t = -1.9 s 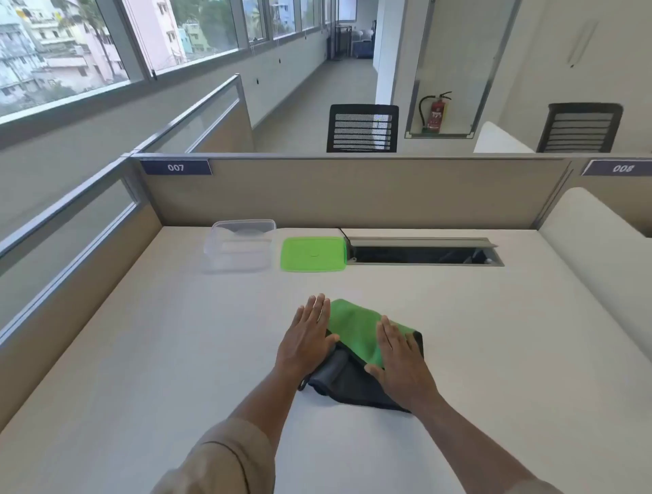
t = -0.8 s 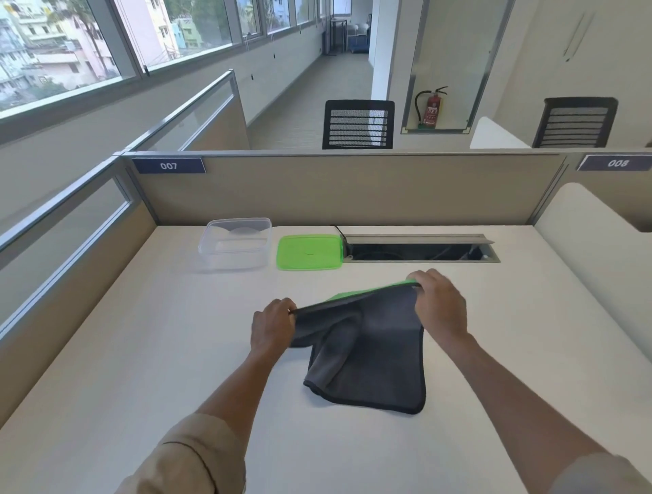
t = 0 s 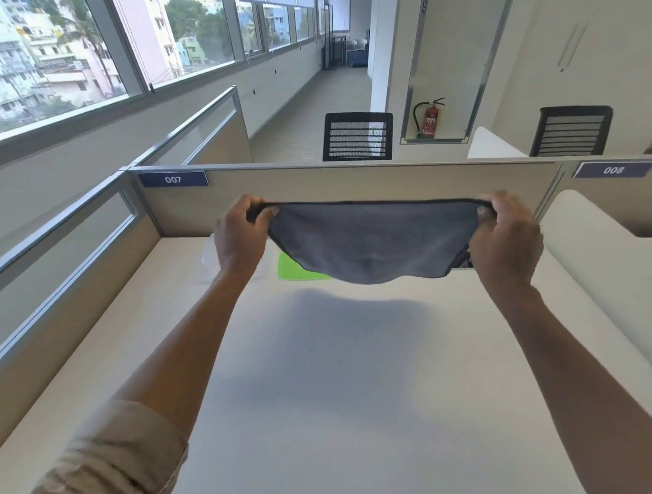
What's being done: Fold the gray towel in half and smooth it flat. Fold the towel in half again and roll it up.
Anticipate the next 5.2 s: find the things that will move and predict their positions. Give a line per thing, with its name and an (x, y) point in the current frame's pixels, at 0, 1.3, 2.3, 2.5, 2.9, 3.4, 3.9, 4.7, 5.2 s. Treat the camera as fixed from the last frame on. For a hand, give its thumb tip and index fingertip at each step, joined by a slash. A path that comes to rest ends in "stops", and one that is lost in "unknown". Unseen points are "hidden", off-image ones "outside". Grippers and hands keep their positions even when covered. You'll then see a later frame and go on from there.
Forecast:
gray and green towel: (367, 239) (360, 333) (357, 335) (356, 331) (356, 332) (357, 333) (359, 333) (355, 330) (373, 327)
left hand: (271, 215)/(266, 213) (287, 296)/(283, 289) (297, 309)/(284, 312) (295, 311)/(282, 312) (295, 311)/(282, 313) (296, 311)/(280, 308) (294, 313)/(280, 308) (292, 302)/(287, 303) (342, 277)/(331, 270)
right hand: (491, 220)/(484, 212) (438, 311)/(440, 316) (443, 326)/(445, 339) (438, 353)/(439, 360) (443, 371)/(443, 368) (364, 336)/(361, 331) (281, 356)/(292, 339) (296, 340)/(295, 335) (333, 319)/(332, 327)

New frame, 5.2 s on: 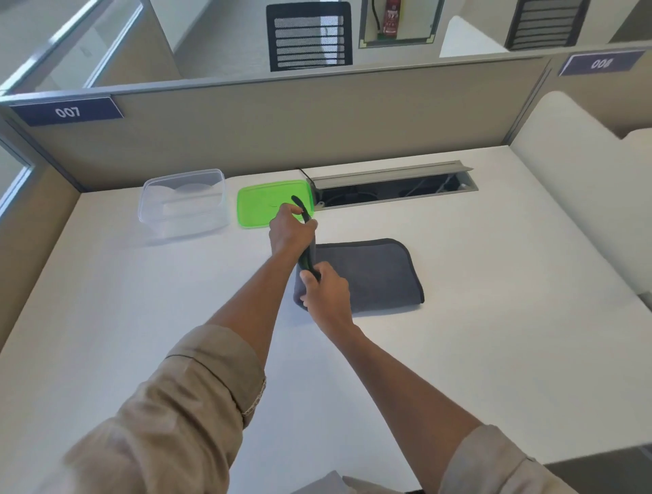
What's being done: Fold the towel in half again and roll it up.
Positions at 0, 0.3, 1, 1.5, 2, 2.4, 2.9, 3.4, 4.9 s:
gray and green towel: (357, 275) (381, 272) (377, 271) (380, 272) (382, 270) (381, 272) (377, 274) (377, 279) (373, 261)
left hand: (315, 221)/(301, 214) (359, 223)/(346, 217) (400, 243)/(391, 237) (417, 255)/(412, 255) (379, 305)/(374, 285) (358, 312)/(367, 290) (350, 303)/(355, 302) (354, 320)/(357, 298) (344, 255)/(329, 237)
right hand: (312, 272)/(312, 282) (363, 270)/(361, 281) (422, 284)/(423, 290) (424, 294)/(434, 293) (409, 313)/(410, 289) (419, 306)/(406, 291) (423, 311)/(405, 294) (418, 293)/(414, 286) (404, 243)/(412, 241)

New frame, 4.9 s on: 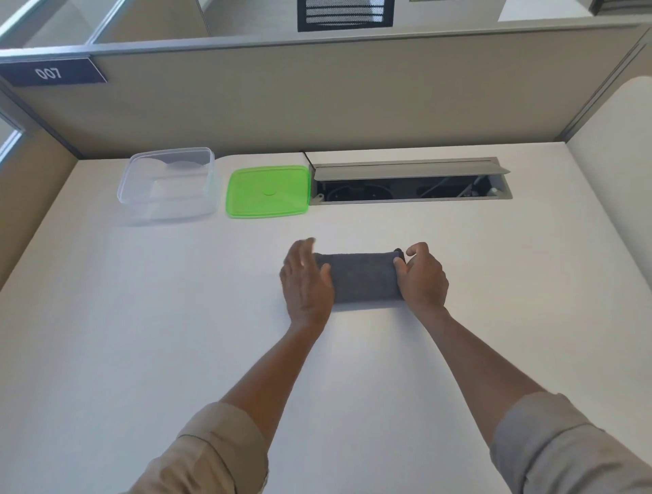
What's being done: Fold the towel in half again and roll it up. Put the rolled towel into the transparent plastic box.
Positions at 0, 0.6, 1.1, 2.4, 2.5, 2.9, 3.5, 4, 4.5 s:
gray and green towel: (360, 277) (361, 276) (355, 281) (354, 287) (353, 289) (339, 295) (264, 265) (177, 202) (154, 165)
left hand: (325, 267)/(311, 245) (359, 289)/(360, 259) (327, 283)/(323, 259) (322, 289)/(314, 295) (319, 292)/(314, 297) (298, 295)/(293, 295) (219, 262)/(217, 271) (129, 200)/(136, 213) (116, 164)/(116, 179)
right hand: (401, 259)/(411, 258) (362, 288)/(360, 264) (377, 281)/(379, 259) (378, 288)/(398, 289) (377, 290)/(396, 290) (362, 295)/(382, 293) (293, 259)/(309, 257) (206, 198)/(222, 196) (177, 160)/(197, 152)

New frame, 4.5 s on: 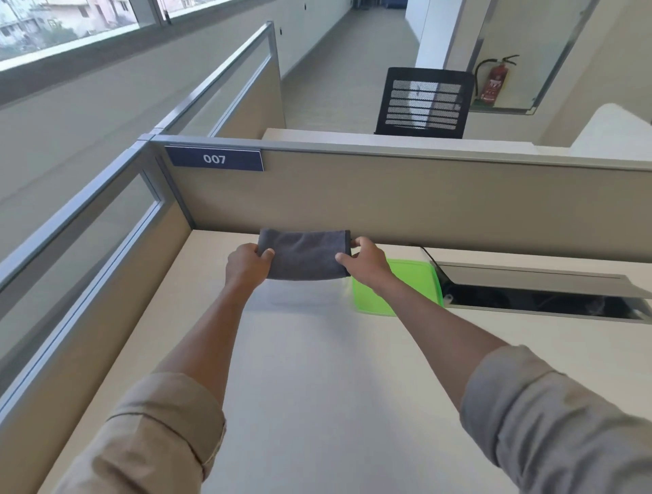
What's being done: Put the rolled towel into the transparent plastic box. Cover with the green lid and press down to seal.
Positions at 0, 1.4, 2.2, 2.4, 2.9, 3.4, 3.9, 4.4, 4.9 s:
gray and green towel: (304, 255) (308, 272) stops
green plastic lid: (398, 285) (398, 285) (398, 285) (395, 286) (394, 292) (410, 291) (407, 278) (353, 262) (305, 267)
left hand: (267, 251)/(262, 264) (269, 268)/(274, 270) (371, 300)/(386, 287) (369, 308)/(379, 299) (360, 326)/(371, 323) (367, 309)/(378, 304) (370, 287)/(363, 260) (314, 280)/(301, 250) (269, 265)/(252, 252)
right hand: (337, 255)/(349, 247) (334, 271)/(338, 272) (417, 292)/(409, 281) (431, 307)/(422, 294) (454, 317)/(433, 304) (474, 306)/(459, 301) (480, 284)/(478, 281) (408, 257)/(415, 248) (342, 262)/(351, 247)

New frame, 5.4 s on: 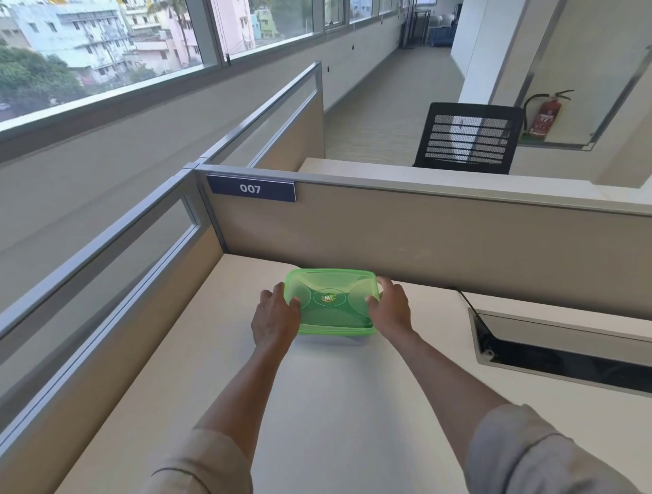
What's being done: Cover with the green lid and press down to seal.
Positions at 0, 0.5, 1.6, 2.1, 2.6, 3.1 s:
left hand: (293, 297)/(282, 286) (286, 290)/(281, 280) (292, 288)/(286, 265) (292, 289)/(285, 264) (298, 287)/(287, 264) (329, 291)/(318, 267)
right hand: (369, 298)/(376, 281) (369, 295)/(376, 279) (372, 295)/(376, 278) (371, 295)/(376, 277) (370, 295)/(376, 278) (339, 295)/(346, 275)

